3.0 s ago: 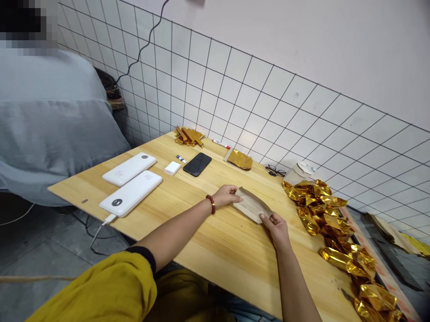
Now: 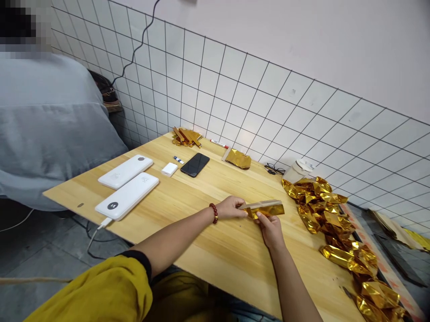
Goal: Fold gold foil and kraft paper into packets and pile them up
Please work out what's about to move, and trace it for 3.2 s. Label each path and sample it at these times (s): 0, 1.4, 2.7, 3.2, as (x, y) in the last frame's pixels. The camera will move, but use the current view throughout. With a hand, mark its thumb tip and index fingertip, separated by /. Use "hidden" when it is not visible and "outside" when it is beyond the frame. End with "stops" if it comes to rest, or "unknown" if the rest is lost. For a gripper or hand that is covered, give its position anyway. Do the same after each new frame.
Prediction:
gold foil paper sheet: (262, 209) (254, 211) (255, 204) (252, 206)
left hand: (251, 216)/(243, 214) (249, 207)/(242, 207) (249, 204)/(249, 201) (247, 195)/(243, 199)
right hand: (257, 213)/(257, 214) (262, 212)/(263, 207) (266, 209)/(265, 207) (265, 209)/(263, 212)

